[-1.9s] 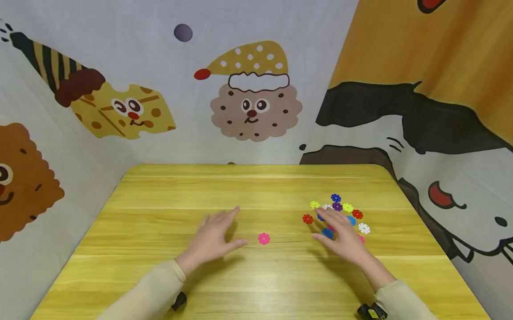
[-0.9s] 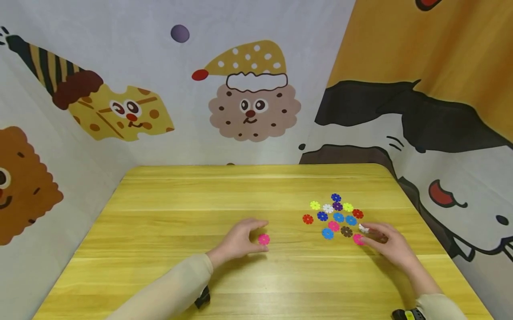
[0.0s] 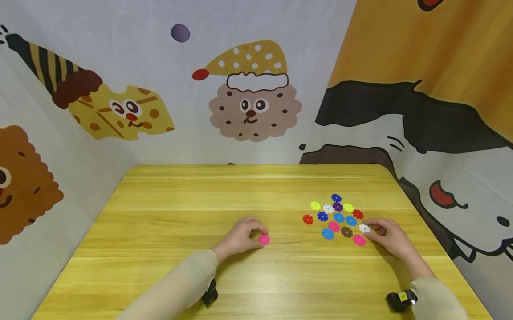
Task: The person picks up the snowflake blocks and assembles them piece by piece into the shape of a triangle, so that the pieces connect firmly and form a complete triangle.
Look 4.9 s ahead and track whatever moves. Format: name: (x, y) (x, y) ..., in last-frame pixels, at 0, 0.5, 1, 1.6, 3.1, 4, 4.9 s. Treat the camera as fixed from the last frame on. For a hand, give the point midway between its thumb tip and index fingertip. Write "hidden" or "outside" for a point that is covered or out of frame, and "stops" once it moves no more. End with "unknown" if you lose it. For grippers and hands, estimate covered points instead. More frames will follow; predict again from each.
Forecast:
pink snowflake block: (264, 239) (261, 237) (258, 230) (265, 214) (264, 210) (259, 211) (255, 212)
white snowflake block: (365, 228) (369, 227) (349, 219) (284, 216) (273, 211) (270, 209) (266, 211)
left hand: (267, 242) (264, 240) (262, 232) (266, 215) (266, 211) (271, 212) (267, 214)
right hand: (366, 229) (372, 229) (353, 218) (288, 216) (277, 214) (275, 210) (309, 218)

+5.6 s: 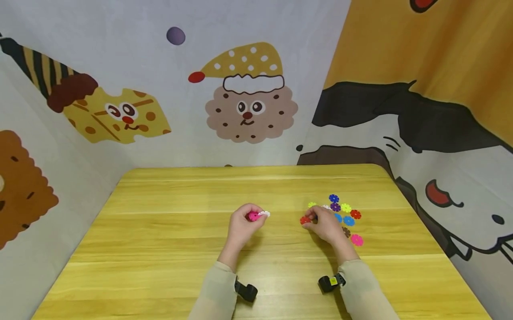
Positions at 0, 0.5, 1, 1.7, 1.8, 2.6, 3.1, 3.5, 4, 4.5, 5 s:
pink snowflake block: (253, 216) (254, 217) (256, 217) (257, 216) (258, 217) (260, 216) (258, 214) (261, 214) (254, 214) (249, 212) (243, 209)
white snowflake block: (265, 213) (266, 214) (268, 215) (268, 215) (269, 215) (271, 213) (270, 212) (269, 212) (262, 211) (256, 209) (250, 207)
red snowflake block: (305, 220) (297, 216) (280, 216) (278, 214) (279, 215) (281, 212) (278, 212) (276, 212) (270, 210) (264, 209) (259, 207)
left hand: (265, 217) (267, 217) (269, 218) (271, 218) (272, 219) (275, 215) (274, 214) (280, 213) (272, 212) (266, 212) (261, 209)
right hand: (307, 221) (300, 218) (284, 218) (282, 216) (283, 217) (285, 212) (282, 212) (282, 212) (303, 214) (346, 226) (358, 236)

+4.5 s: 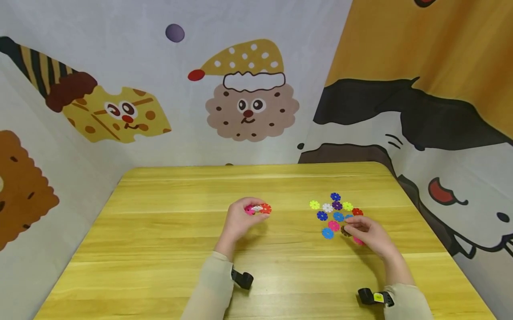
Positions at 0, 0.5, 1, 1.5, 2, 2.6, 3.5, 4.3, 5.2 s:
pink snowflake block: (358, 241) (358, 241) (359, 238) (363, 232) (324, 219) (286, 212) (280, 212) (280, 205) (272, 209)
right hand: (348, 225) (360, 235) (360, 239) (363, 234) (327, 220) (289, 213) (285, 213) (284, 208) (317, 212)

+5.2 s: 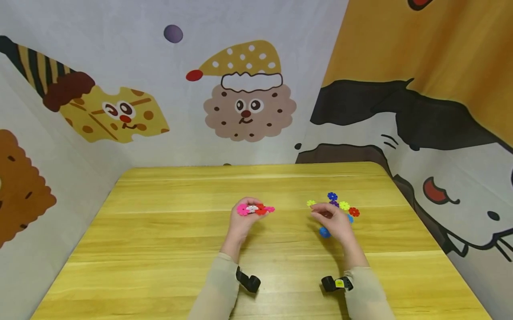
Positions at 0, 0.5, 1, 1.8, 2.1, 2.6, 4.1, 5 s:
pink snowflake block: (243, 210) (240, 210) (240, 210) (240, 210) (241, 211) (243, 211) (244, 210) (267, 185)
white snowflake block: (252, 209) (250, 209) (249, 210) (249, 209) (250, 210) (252, 211) (252, 210) (269, 190)
red snowflake block: (261, 209) (258, 210) (257, 211) (257, 211) (258, 211) (260, 213) (261, 213) (271, 198)
brown snowflake block: (342, 230) (342, 230) (342, 230) (344, 227) (333, 219) (287, 215) (277, 217) (275, 213)
right hand: (314, 211) (338, 221) (344, 229) (346, 227) (337, 218) (293, 214) (280, 215) (280, 212)

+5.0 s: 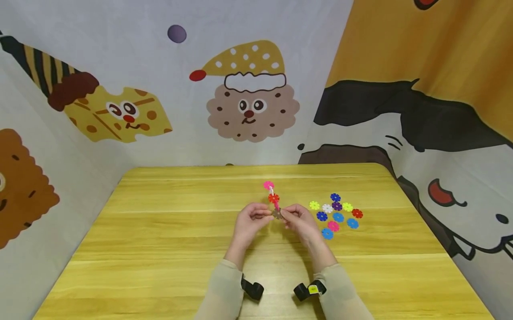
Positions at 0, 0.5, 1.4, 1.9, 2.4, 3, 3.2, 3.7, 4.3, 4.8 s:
pink snowflake block: (269, 186) (264, 186) (261, 183) (257, 182) (254, 184) (251, 187) (252, 187) (260, 190) stops
white snowflake block: (272, 191) (266, 192) (262, 190) (258, 190) (254, 190) (252, 193) (253, 194) (260, 196) stops
red snowflake block: (274, 198) (268, 199) (263, 197) (259, 197) (254, 197) (252, 200) (253, 201) (261, 203) stops
pink snowflake block: (277, 205) (272, 207) (265, 205) (259, 205) (254, 205) (253, 207) (254, 208) (262, 210) stops
brown snowflake block: (277, 213) (274, 214) (267, 212) (260, 212) (255, 212) (253, 214) (254, 216) (262, 218) (263, 217) (263, 213)
light blue snowflake block: (328, 234) (328, 234) (328, 234) (328, 234) (328, 234) (329, 233) (327, 233) (298, 224) (275, 218) (270, 215)
left hand: (271, 213) (274, 216) (267, 215) (261, 214) (255, 215) (254, 217) (254, 218) (262, 220) stops
right hand: (283, 213) (279, 213) (317, 219) (329, 231) (329, 235) (330, 234) (328, 232) (301, 223) (279, 220) (275, 215)

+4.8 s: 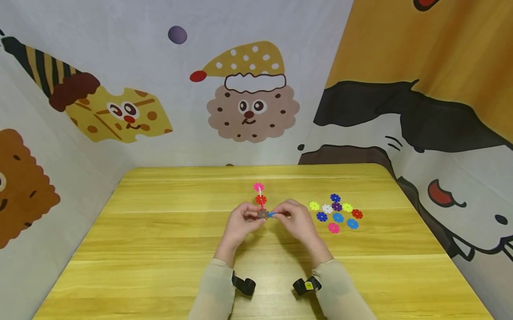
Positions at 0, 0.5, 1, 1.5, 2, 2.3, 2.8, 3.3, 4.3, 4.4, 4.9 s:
dark blue snowflake block: (322, 216) (322, 216) (322, 216) (322, 216) (322, 217) (322, 217) (301, 217) (282, 213) (276, 213) stops
right hand: (275, 215) (278, 211) (317, 213) (324, 216) (323, 218) (322, 217) (303, 218) (284, 214) (280, 212) stops

